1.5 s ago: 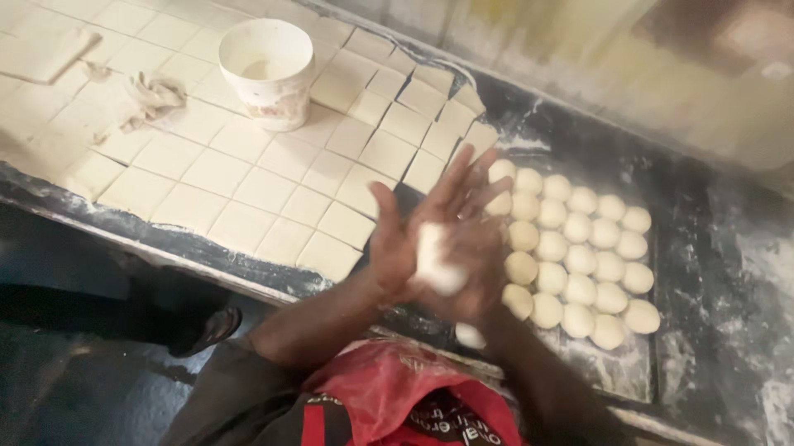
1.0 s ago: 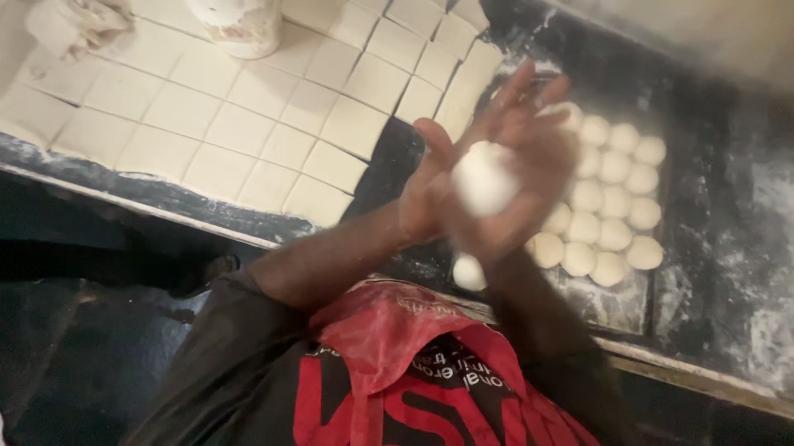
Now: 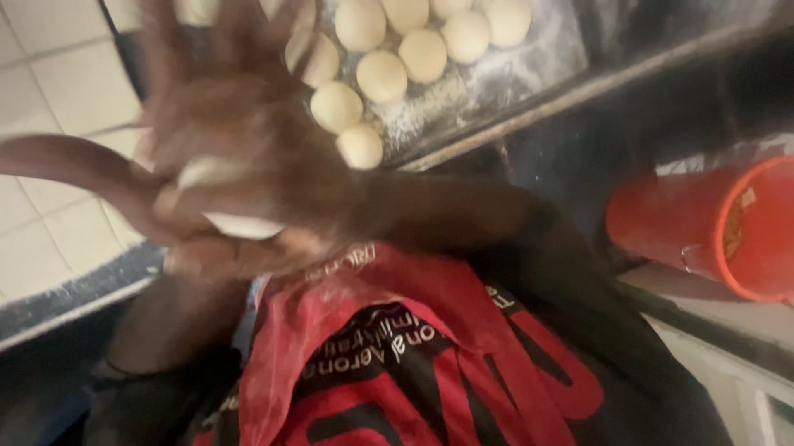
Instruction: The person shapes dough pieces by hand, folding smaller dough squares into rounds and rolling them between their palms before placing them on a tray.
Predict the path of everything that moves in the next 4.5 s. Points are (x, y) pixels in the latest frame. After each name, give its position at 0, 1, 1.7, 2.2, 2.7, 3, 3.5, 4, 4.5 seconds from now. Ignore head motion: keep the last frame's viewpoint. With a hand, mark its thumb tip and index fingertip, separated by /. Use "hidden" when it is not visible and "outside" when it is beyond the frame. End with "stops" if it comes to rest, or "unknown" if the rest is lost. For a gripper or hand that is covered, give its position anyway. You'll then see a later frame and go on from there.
round dough ball: (231, 198) (414, 102) (561, 49) stops
pale dough portion: outside outside outside (9, 45) outside outside outside outside outside
small dough square: outside outside outside outside outside (30, 99) outside hidden hidden
left hand: (17, 111)/outside (205, 122)/(253, 98) (146, 53)/(130, 44) outside (116, 166)/(100, 139) (166, 201)/(115, 171) (156, 128)/(171, 95) outside/(9, 91) (203, 85)/(176, 53)
right hand: (184, 226)/(188, 190) (409, 152)/(431, 83) (602, 12)/(600, 12) (523, 51)/(522, 54) (219, 48)/(189, 4) (163, 7)/outside (210, 93)/(200, 88) (184, 84)/(171, 71) (253, 4)/(238, 11)

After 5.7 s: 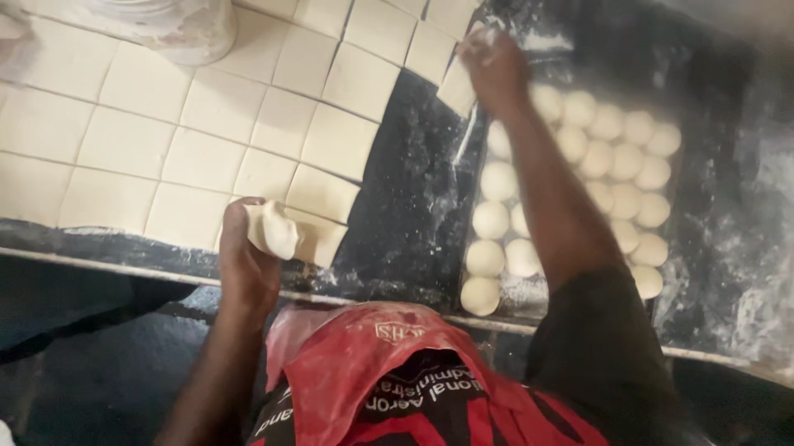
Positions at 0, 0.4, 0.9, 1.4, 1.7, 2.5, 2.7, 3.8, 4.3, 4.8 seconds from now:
pale dough portion: (272, 229) (286, 251) (301, 180) (381, 161) (373, 160) (396, 221) (400, 246) (440, 210) (416, 226) (473, 201)
irregular dough scrap: hidden outside (368, 151) (381, 228) (350, 200) stops
left hand: (238, 207)/(252, 199) (259, 239)/(283, 218) (280, 182)/(287, 138) (386, 151)/(377, 137) (373, 137)/(373, 134) (373, 172)/(422, 144) (357, 154)/(437, 121) (318, 139)/(426, 102) (408, 154)/(463, 117) (394, 179)/(461, 129)
right hand: (464, 51)/(470, 43) (464, 5)/outside (381, 167)/(391, 147) (383, 238)/(382, 221) (451, 203)/(449, 192) (386, 221)/(415, 169) (385, 232)/(417, 204) (407, 187)/(448, 163) (397, 224)/(439, 204) unknown

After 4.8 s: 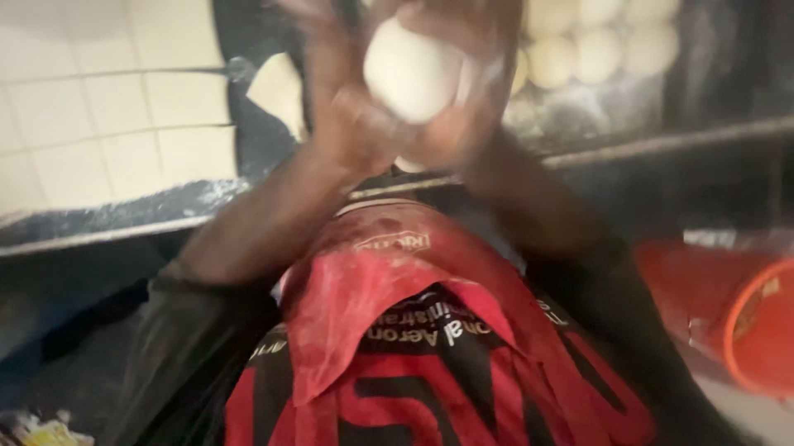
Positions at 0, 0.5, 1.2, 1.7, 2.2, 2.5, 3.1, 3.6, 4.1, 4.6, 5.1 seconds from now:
pale dough portion: (412, 69) (424, 130) (535, 115) (440, 195) stops
irregular dough scrap: (278, 89) (278, 89) (278, 89) (278, 89) (278, 89) (278, 89) (278, 89) (334, 98) (320, 109) outside hidden
pale dough portion: hidden hidden hidden hidden outside (220, 48) (300, 38) (292, 107) (309, 86) (287, 19) (370, 41)
small dough square: hidden hidden hidden hidden outside outside (299, 55) hidden hidden hidden hidden
left hand: (303, 67)/outside (337, 9)/outside (288, 12)/(323, 26) unknown

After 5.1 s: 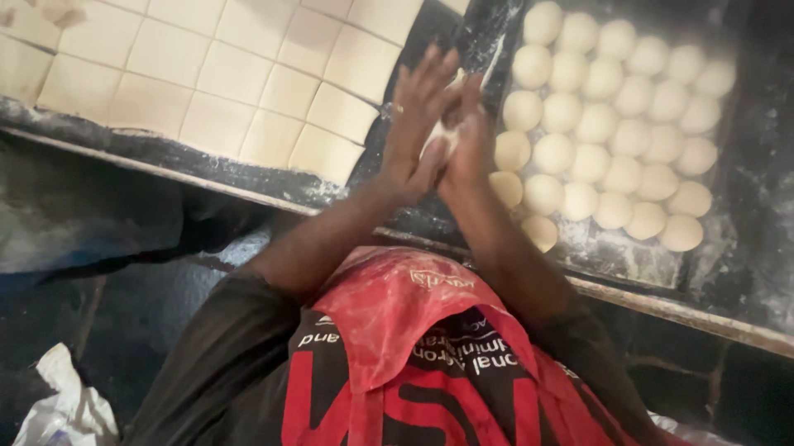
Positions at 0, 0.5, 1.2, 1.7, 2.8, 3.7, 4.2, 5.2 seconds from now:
irregular dough scrap: hidden hidden hidden hidden (460, 120) (543, 126) (415, 106) (418, 87)
pale dough portion: (442, 130) (468, 82) (480, 146) (468, 150) (365, 175) (409, 147) (435, 141) (484, 170)
left hand: (436, 122)/(452, 71) (411, 81)/(462, 51) (396, 36)/outside (361, 69)/(482, 33) (362, 128)/(386, 123) (403, 103)/(417, 100) (420, 118)/(433, 98) (456, 101)/(466, 77)
right hand: (473, 96)/(448, 102) (417, 104)/(454, 58) (433, 173)/(487, 124) (426, 155)/(474, 112) (440, 135)/(463, 115) (568, 150)/(568, 132) (447, 148)/(443, 132) (501, 133)/(495, 128)

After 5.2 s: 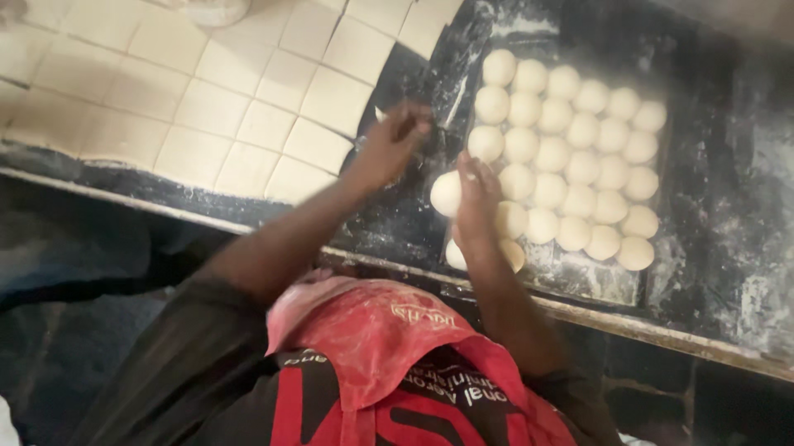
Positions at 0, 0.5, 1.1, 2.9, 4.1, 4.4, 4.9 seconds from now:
irregular dough scrap: (381, 114) (381, 114) (381, 114) (381, 114) (381, 114) (381, 114) (323, 158)
pale dough portion: (449, 193) (449, 177) (476, 181) (547, 250) stops
pale dough portion: (422, 30) (422, 30) (422, 30) hidden (333, 127) (318, 164) (283, 141)
small dough square: hidden outside hidden hidden (354, 90) (332, 172) hidden
left hand: (421, 130)/(430, 109) (406, 141)/(468, 115) (368, 97)/(492, 55) unknown
right hand: (463, 159)/(457, 155) (406, 166)/(443, 115) (430, 176)/(469, 136) (564, 257)/(569, 254) (403, 111)/(385, 97) (344, 178)/(343, 163) (332, 165)/(325, 146)

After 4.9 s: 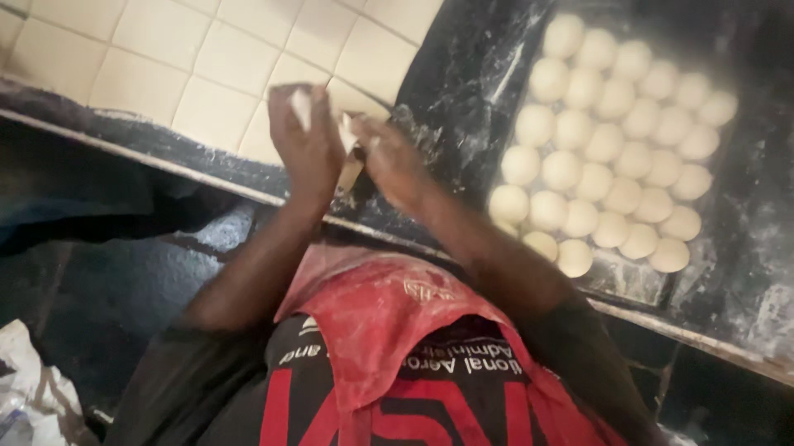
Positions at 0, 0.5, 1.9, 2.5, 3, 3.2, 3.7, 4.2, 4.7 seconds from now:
pale dough portion: (315, 118) (253, 124) (434, 142) (431, 113) (505, 128) (500, 168) (488, 128) (465, 179) (416, 234)
left hand: (312, 88)/(314, 97) (226, 84)/(241, 93) (446, 136)/(436, 115) (444, 95)/(439, 106) (519, 126)/(513, 103) (518, 124)/(538, 84) (453, 76)/(518, 50) (463, 161)/(469, 145) (407, 210)/(410, 218)
right hand: (360, 139)/(353, 116) (441, 156)/(450, 140) (479, 219)/(480, 207) (450, 144)/(455, 124) (526, 116)/(508, 94) (544, 126)/(543, 96) (469, 132)/(502, 86) (456, 186)/(474, 163) (448, 247)/(452, 230)

